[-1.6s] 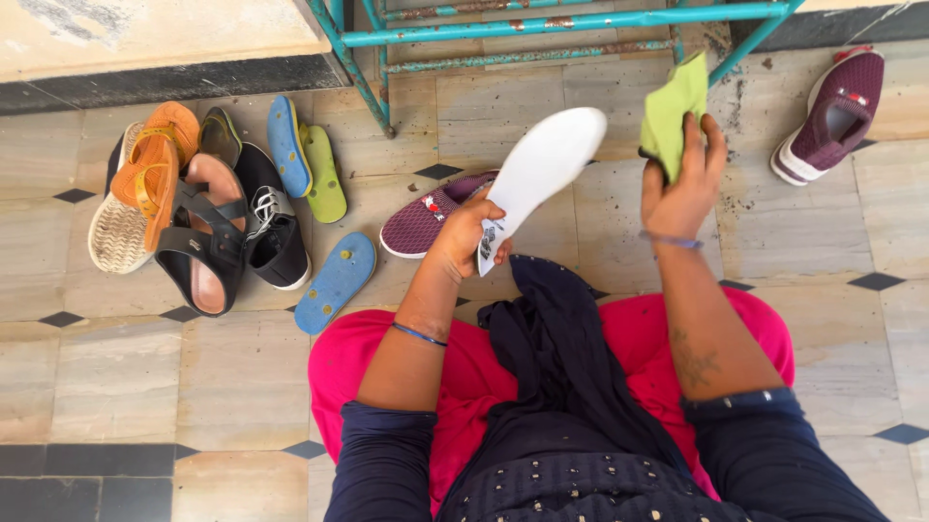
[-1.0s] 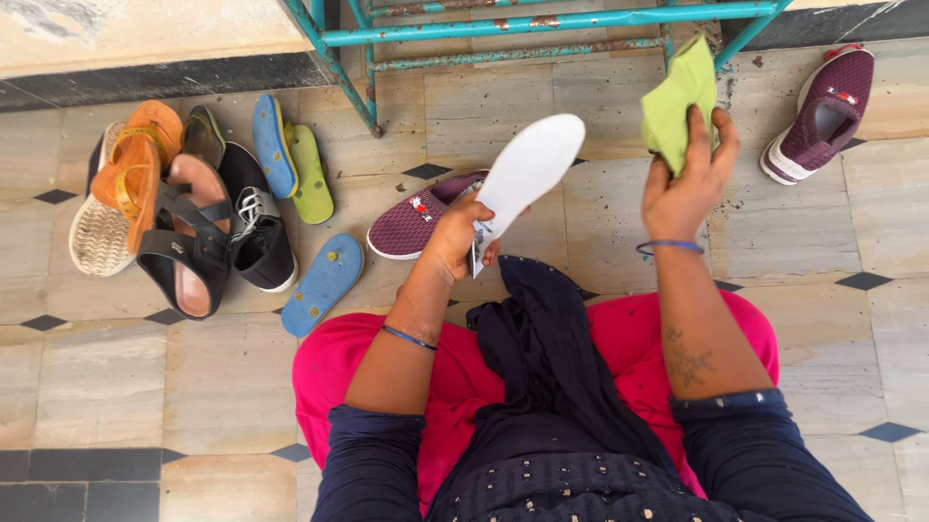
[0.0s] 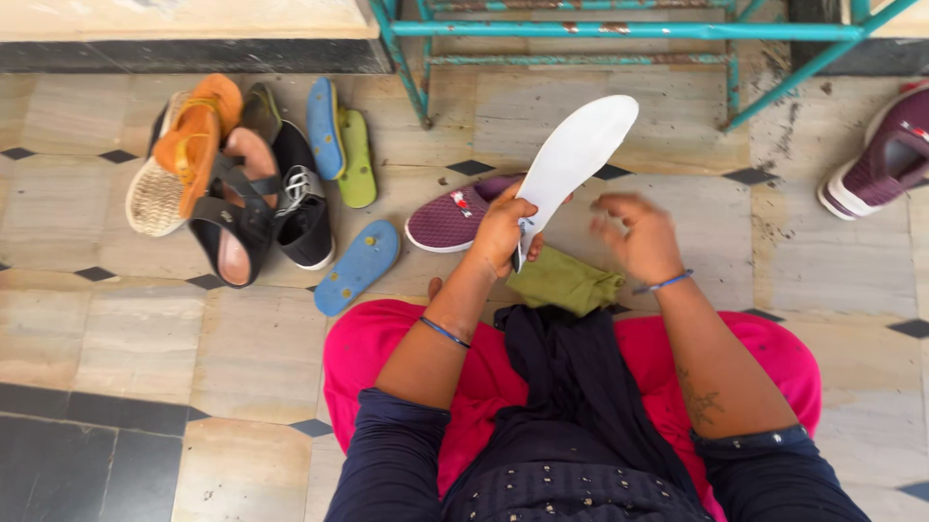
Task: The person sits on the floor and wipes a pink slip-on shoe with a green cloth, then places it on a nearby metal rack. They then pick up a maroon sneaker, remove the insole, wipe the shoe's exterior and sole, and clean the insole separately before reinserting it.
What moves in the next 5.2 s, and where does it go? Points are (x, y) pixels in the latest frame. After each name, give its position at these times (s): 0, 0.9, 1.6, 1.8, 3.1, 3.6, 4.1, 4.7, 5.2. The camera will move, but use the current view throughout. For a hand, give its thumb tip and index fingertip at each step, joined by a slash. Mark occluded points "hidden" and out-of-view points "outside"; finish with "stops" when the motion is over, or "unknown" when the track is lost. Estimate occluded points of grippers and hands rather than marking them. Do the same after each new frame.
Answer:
white insole with black underside: (568, 170) (528, 139) (514, 138) (512, 139) (502, 126) (562, 152) (496, 131) (497, 129) (537, 139)
green cloth: (566, 281) (566, 281) (566, 281) (566, 281) (544, 256) (553, 213) (545, 266) (557, 254) (567, 221)
left hand: (531, 209)/(550, 182) (495, 189)/(516, 154) (488, 196)/(508, 157) (484, 197)/(503, 159) (468, 153)/(524, 167) (533, 189)/(578, 190) (473, 156)/(526, 151) (477, 154)/(522, 144) (516, 168)/(559, 177)
right hand: (595, 230)/(597, 204) (554, 342)/(571, 313) (523, 441)/(509, 428) (548, 448)/(537, 440) (557, 279)/(561, 241) (562, 241)/(550, 193) (561, 272)/(526, 258) (574, 266)/(552, 244) (576, 245)/(560, 201)

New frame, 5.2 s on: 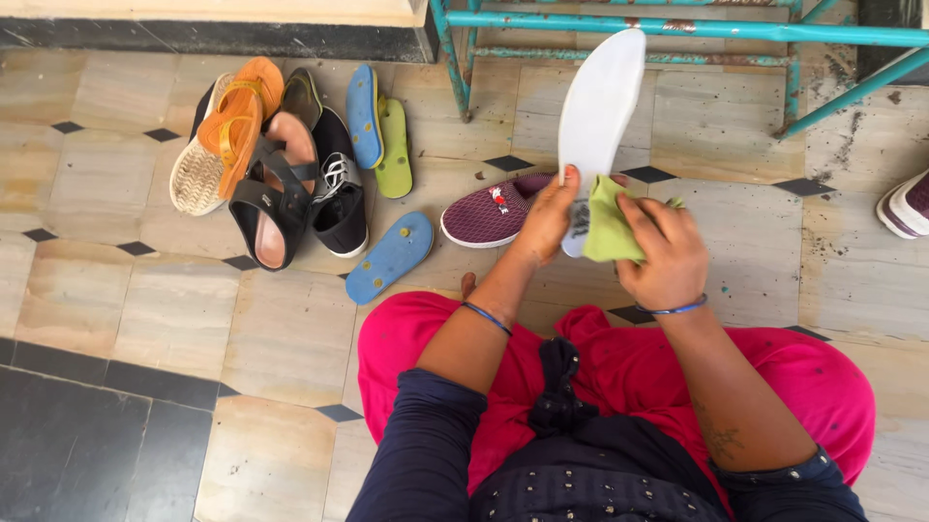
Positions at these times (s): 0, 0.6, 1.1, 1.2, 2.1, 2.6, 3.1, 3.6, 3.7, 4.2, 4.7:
white insole with black underside: (592, 136) (540, 121) (551, 136) (547, 142) (590, 187) (584, 191) (584, 194) (598, 197) (601, 203) (586, 233) (573, 233)
green cloth: (615, 223) (598, 250) (599, 245) (599, 244) (643, 204) (625, 223) (625, 227) (632, 228) (638, 220) (630, 223) (603, 231)
left hand: (569, 165)/(611, 177) (546, 151)/(564, 155) (545, 158)/(569, 130) (533, 156)/(574, 133) (598, 200)/(602, 187) (595, 219)/(572, 129) (600, 222)/(584, 133) (603, 238)/(613, 181) (602, 237)/(614, 187) (606, 248)/(621, 172) (604, 240)/(598, 160)
right hand: (625, 248)/(614, 202) (613, 269)/(598, 242) (611, 267)/(598, 237) (612, 266)/(599, 236) (647, 224)/(655, 180) (636, 243)/(615, 205) (630, 242)/(605, 210) (631, 241)/(611, 211) (638, 237)/(622, 202) (632, 237)/(612, 203) (611, 249)/(584, 216)

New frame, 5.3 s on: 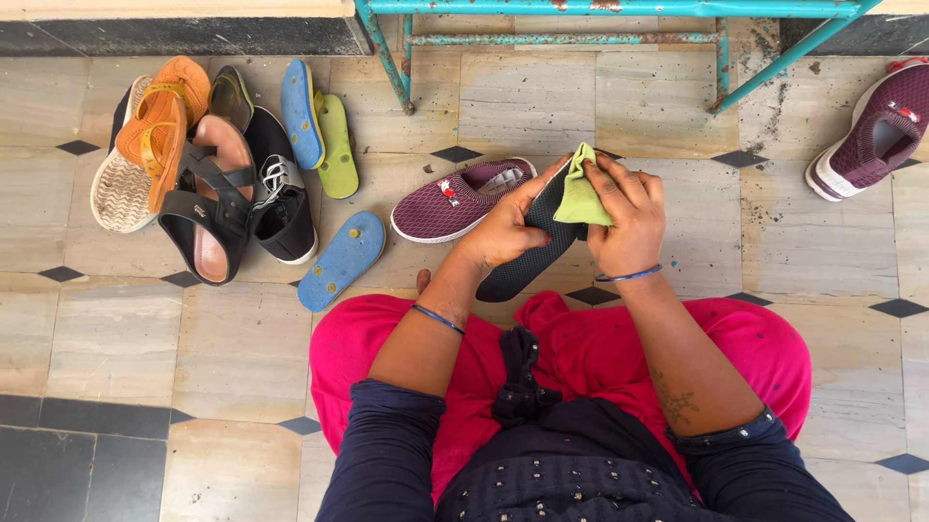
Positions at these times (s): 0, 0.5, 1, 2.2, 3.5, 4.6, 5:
white insole with black underside: (540, 228) (525, 201) (546, 226) (508, 167) (446, 149) (548, 163) (596, 138)
green cloth: (584, 193) (557, 205) (579, 198) (532, 224) (538, 248) (541, 264) (541, 264)
left hand: (545, 243)/(570, 161) (529, 213)/(523, 125) (544, 185)/(565, 184) (457, 144)/(509, 126) (460, 144)/(469, 114) (444, 132)/(450, 134) (516, 225)/(490, 178)
right hand: (601, 208)/(588, 162) (576, 225)/(554, 185) (592, 216)/(577, 173) (529, 258)/(528, 199) (552, 264)/(536, 218) (631, 190)/(632, 170) (664, 168)/(668, 148)

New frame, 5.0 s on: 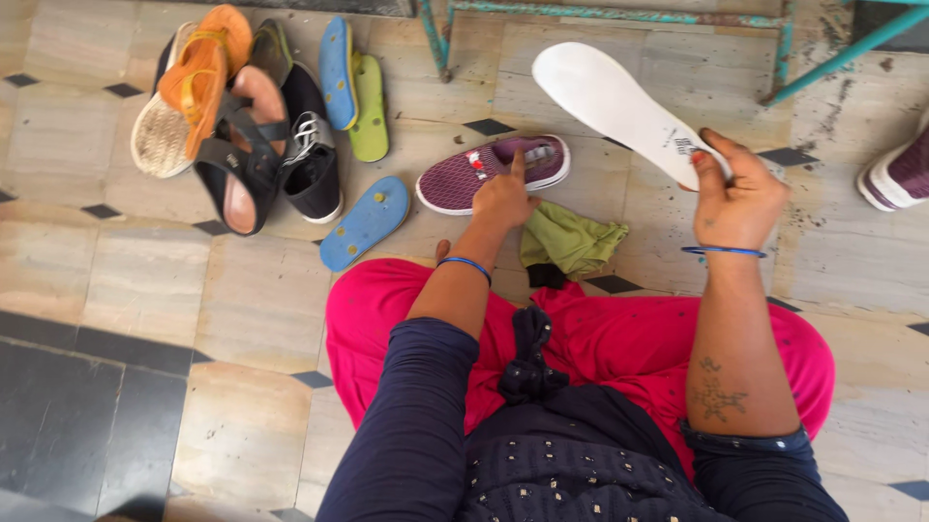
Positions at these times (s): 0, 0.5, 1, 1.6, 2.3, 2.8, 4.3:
white insole with black underside: (631, 115) (636, 109) (610, 176) (568, 173) (554, 176) (550, 175) (540, 171)
maroon slip-on sneaker: (491, 174) (534, 126) (541, 113) (509, 104) (512, 106) (516, 104) (469, 129)
left hand: (539, 202)/(516, 152) (514, 190)/(519, 179) (528, 185)/(526, 164) (528, 187)/(525, 154) (523, 190)/(523, 152) (522, 187)/(530, 156) (522, 195)/(532, 147)
right hand: (701, 152)/(707, 130) (692, 147)/(714, 115) (668, 180)/(651, 165) (588, 204)/(601, 183) (581, 217)/(580, 200) (567, 214)/(574, 202) (546, 210)/(553, 198)

